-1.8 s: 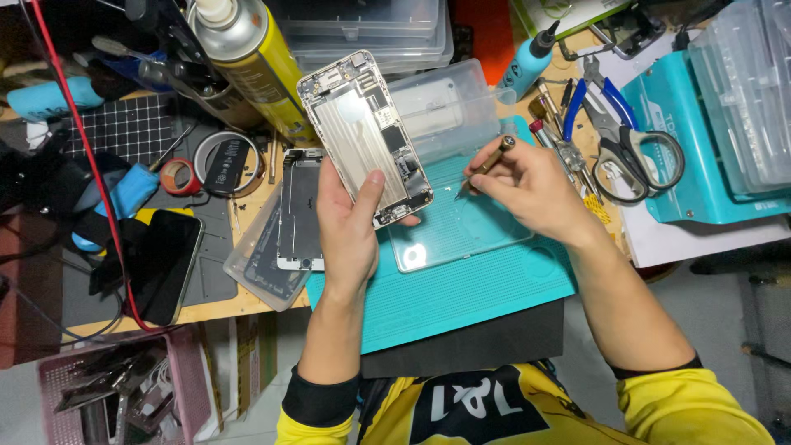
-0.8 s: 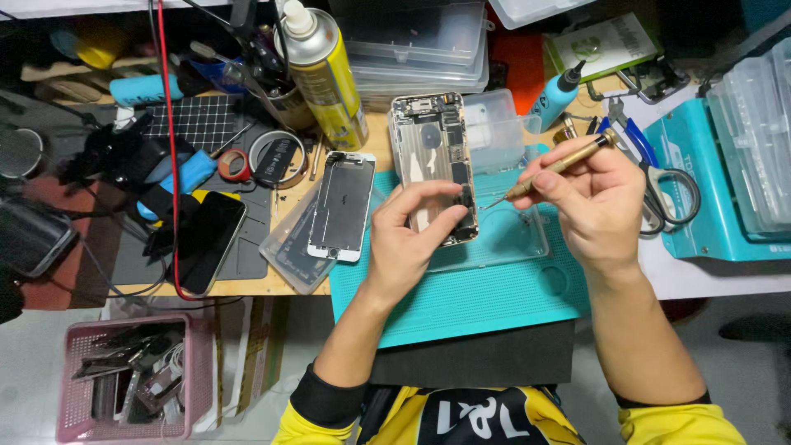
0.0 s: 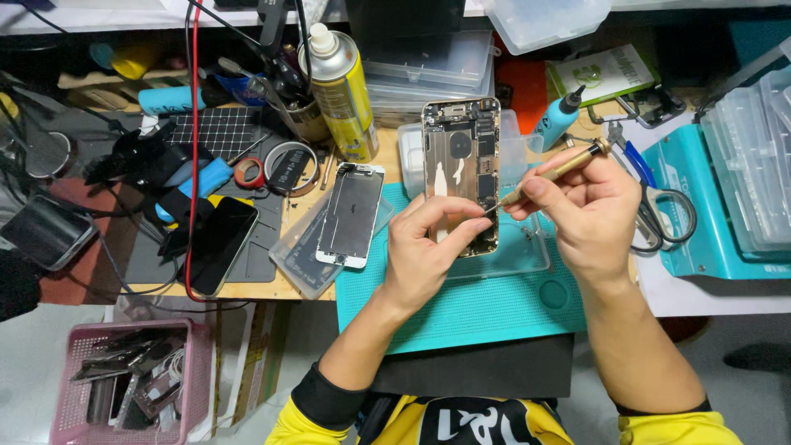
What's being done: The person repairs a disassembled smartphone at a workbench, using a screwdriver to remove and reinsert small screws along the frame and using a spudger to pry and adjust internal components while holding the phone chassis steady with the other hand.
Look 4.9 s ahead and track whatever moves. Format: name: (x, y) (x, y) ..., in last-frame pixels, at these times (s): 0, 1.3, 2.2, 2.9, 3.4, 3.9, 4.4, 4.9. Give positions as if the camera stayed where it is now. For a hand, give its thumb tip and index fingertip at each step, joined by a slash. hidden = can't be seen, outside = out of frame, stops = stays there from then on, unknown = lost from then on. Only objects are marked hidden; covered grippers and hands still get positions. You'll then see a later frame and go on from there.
open gold smartphone chassis: (461, 176) (412, 165) (374, 161) (399, 159) (402, 159) (391, 171) (395, 175) (417, 181)
gold precision screwdriver: (552, 174) (568, 183) (522, 194) (504, 199) (505, 199) (501, 205) (492, 226) (489, 227)
left hand: (483, 225)/(477, 211) (422, 197)/(355, 151) (438, 205)/(427, 196) (460, 216)/(457, 212) (455, 210)/(457, 201) (427, 197)/(414, 187) (434, 203)/(422, 198) (437, 207)/(419, 198)
right hand: (534, 179)/(540, 175) (539, 190)/(573, 167) (524, 196)/(530, 179) (471, 210)/(473, 195) (475, 207)/(483, 209) (492, 205)/(478, 188) (477, 219)/(478, 209) (473, 221)/(474, 212)

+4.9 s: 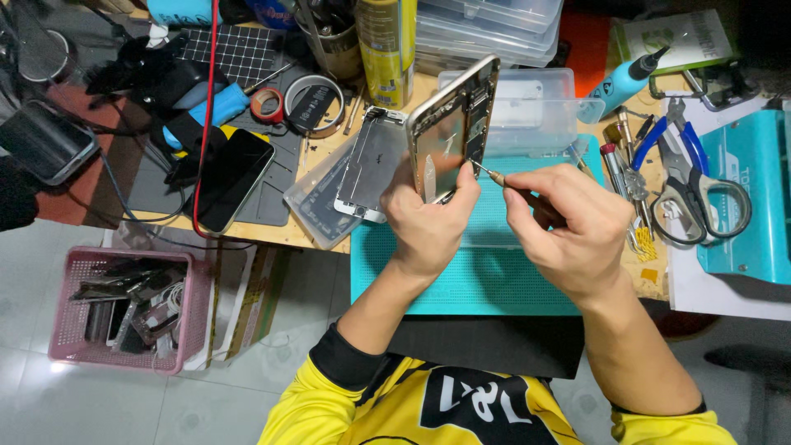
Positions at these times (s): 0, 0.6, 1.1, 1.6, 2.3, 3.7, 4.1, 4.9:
open gold smartphone chassis: (452, 136) (466, 136) (464, 114) (431, 115) (389, 123) (522, 208) stops
gold precision screwdriver: (525, 195) (520, 194) (537, 179) (562, 181) (579, 196) (600, 160) (599, 161) (628, 120)
left hand: (470, 167)/(452, 154) (469, 166)/(452, 158) (480, 155)/(461, 147) (456, 153)/(438, 143) (410, 151)/(403, 133) (518, 219)/(513, 162) stops
right hand: (508, 187)/(512, 176) (502, 195)/(516, 181) (514, 174)/(522, 163) (554, 179)/(544, 171) (572, 197)/(562, 171) (568, 161)/(663, 138) (566, 162)/(656, 137) (597, 122)/(686, 75)

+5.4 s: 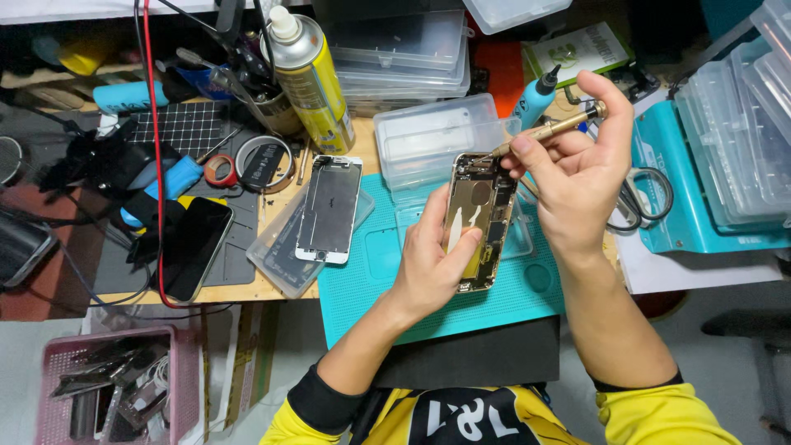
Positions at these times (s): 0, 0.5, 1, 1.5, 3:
gold precision screwdriver: (548, 131) (549, 133) (548, 143) (534, 158) (528, 153)
right hand: (520, 136)/(579, 86) (521, 137)/(585, 91) (513, 152)/(585, 108) (512, 160)/(558, 116) (530, 164)/(567, 118)

